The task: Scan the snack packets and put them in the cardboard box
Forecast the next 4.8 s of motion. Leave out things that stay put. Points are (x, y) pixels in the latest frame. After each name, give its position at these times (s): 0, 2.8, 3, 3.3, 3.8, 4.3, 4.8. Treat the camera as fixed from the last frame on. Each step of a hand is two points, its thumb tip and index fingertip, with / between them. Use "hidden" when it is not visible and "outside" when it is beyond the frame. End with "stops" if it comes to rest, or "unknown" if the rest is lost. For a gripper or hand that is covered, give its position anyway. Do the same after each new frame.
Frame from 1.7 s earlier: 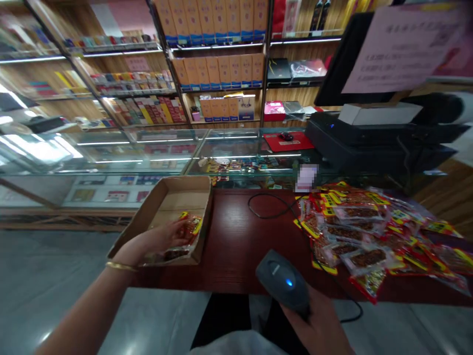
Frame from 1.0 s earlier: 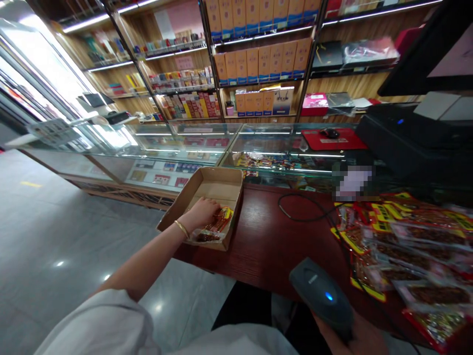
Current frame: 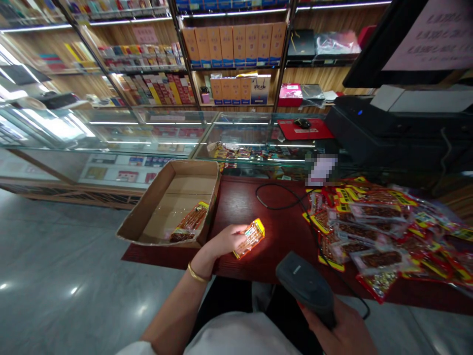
black handheld barcode scanner: (305, 284) hidden (297, 279) (298, 278) (305, 281) (308, 278) (333, 298)
yellow-edged spicy strip packet: (249, 239) (371, 250) stops
clear dark-red snack packet: (182, 237) (196, 225) (233, 231) (236, 244) (237, 246) (250, 249) (264, 251)
left hand: (249, 243)/(257, 242) (200, 202)/(205, 201) (232, 214)/(245, 220) (240, 243)/(251, 223) (240, 247)/(255, 231) (259, 252)/(275, 235) (277, 254)/(291, 241)

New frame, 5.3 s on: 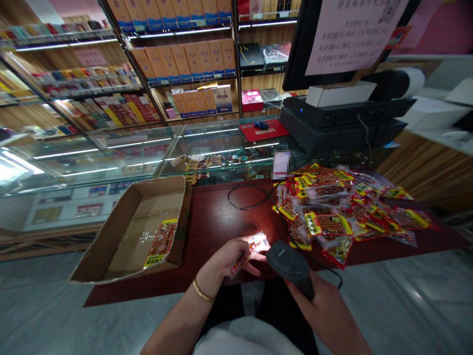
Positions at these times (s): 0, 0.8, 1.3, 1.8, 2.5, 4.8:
black handheld barcode scanner: (290, 266) hidden hidden (263, 262) (262, 266) hidden
clear dark-red snack packet: (248, 251) (325, 192) stops
yellow-edged spicy strip packet: (160, 244) (160, 244) (160, 244) (160, 244) (150, 229) (331, 221)
left hand: (250, 256)/(265, 240) (311, 224)/(324, 214) (332, 224)/(336, 209) (153, 245)/(153, 230) (151, 236)/(153, 219) (315, 221)/(320, 210)

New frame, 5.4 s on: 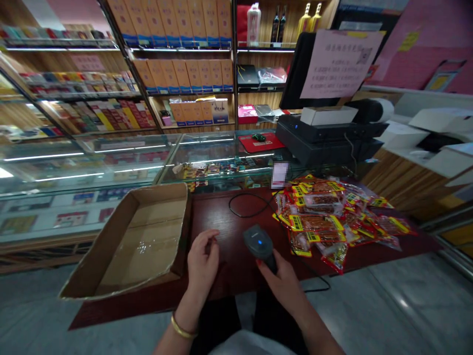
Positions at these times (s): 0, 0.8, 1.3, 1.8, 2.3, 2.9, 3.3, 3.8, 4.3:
black handheld barcode scanner: (259, 244) (199, 267) (217, 284) (210, 268) (215, 265) (204, 271) (214, 263) (219, 260) (215, 262)
clear dark-red snack packet: (320, 200) (320, 200) (320, 200) (320, 200) (320, 200) (320, 200) (320, 202) (320, 204) (268, 229)
yellow-edged spicy strip packet: (322, 229) (313, 226) (261, 222) (249, 218) (222, 211) (190, 203) (147, 224) stops
left hand: (217, 240)/(222, 235) (214, 279)/(212, 286) (229, 306)/(226, 311) (223, 279)/(221, 290) (228, 273)/(226, 288) (217, 282)/(213, 288) (224, 277)/(222, 282) (229, 275)/(227, 279) (225, 276)/(223, 283)
right hand: (259, 261)/(257, 254) (316, 231)/(305, 217) (266, 221)/(266, 219) (248, 226)/(251, 224) unknown

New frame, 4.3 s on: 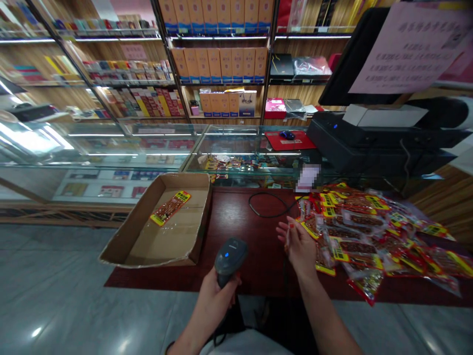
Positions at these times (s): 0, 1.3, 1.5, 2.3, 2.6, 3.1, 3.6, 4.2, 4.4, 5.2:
black handheld barcode scanner: (231, 257) (236, 261) (234, 259) (236, 255) (239, 258) (238, 261) (236, 258) (244, 264) (243, 262) (236, 262)
clear dark-red snack packet: (289, 235) (269, 238) (270, 236) (186, 221) stops
clear dark-red snack packet: hidden (355, 246) (355, 246) (355, 246) (354, 244) (268, 232) (266, 230) (293, 233) (289, 233) (282, 234)
left hand: (240, 274)/(236, 280) (242, 279)/(240, 281) (240, 277)/(238, 279) (245, 272)/(240, 275) (246, 276)/(243, 277) (244, 279)/(241, 278) (241, 277)/(239, 277) (247, 284)/(247, 280) (248, 281)/(246, 282) (245, 279)/(240, 286)
right hand: (292, 224)/(287, 218) (274, 245)/(278, 235) (273, 238)/(278, 233) (361, 256)/(354, 237) (359, 251)/(352, 239) (279, 234)/(274, 231) (273, 237)/(272, 231) (280, 233)/(281, 228) (283, 233)/(284, 223) (281, 235)/(277, 222)

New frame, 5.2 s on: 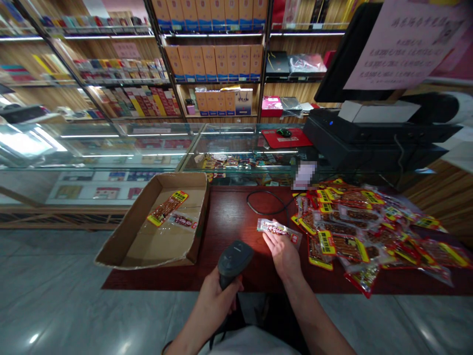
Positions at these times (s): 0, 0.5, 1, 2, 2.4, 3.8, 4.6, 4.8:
black handheld barcode scanner: (234, 260) (234, 261) (236, 254) (241, 247) (233, 259) (229, 255) stops
yellow-edged spicy strip packet: (343, 247) (343, 247) (343, 247) (343, 247) (343, 247) (285, 226) (266, 235) (265, 234)
clear dark-red snack packet: (279, 232) (274, 232) (272, 233) (269, 234) (237, 199) (172, 234) stops
left hand: (244, 277)/(239, 284) (243, 277)/(239, 286) (241, 271)/(240, 276) (247, 261)/(242, 262) (238, 278)/(236, 277) (235, 273)/(232, 275) stops
right hand: (279, 233)/(275, 220) (274, 233)/(270, 223) (271, 236)/(269, 224) (267, 238)/(265, 226) (234, 213)/(232, 206) (300, 226)/(304, 224) (270, 237)/(272, 232) (270, 237)/(272, 232)

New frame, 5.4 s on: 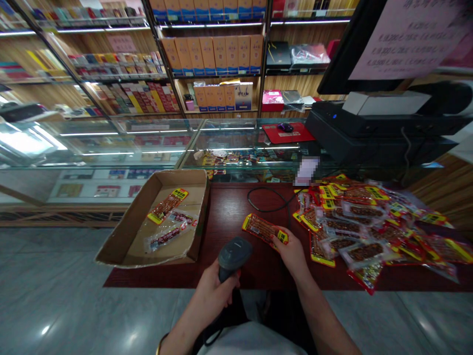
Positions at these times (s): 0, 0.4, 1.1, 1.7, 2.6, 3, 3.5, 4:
yellow-edged spicy strip packet: (266, 232) (194, 212) (152, 239) stops
clear dark-red snack packet: hidden hidden hidden (350, 232) (264, 230) (259, 229) (259, 220) (159, 226)
left hand: (239, 277)/(237, 274) (239, 274)/(234, 274) (246, 268)/(243, 272) (238, 270)/(235, 273) (240, 276)/(237, 274) (249, 276)/(244, 283) (240, 274)/(235, 277) (243, 268)/(238, 275)
right hand: (273, 236)/(273, 230) (219, 221)/(223, 198) (377, 266)/(364, 245) (347, 243)/(352, 231) (272, 237)/(267, 226) (269, 238)/(264, 228) (263, 230)/(260, 218) (304, 236)/(296, 224)

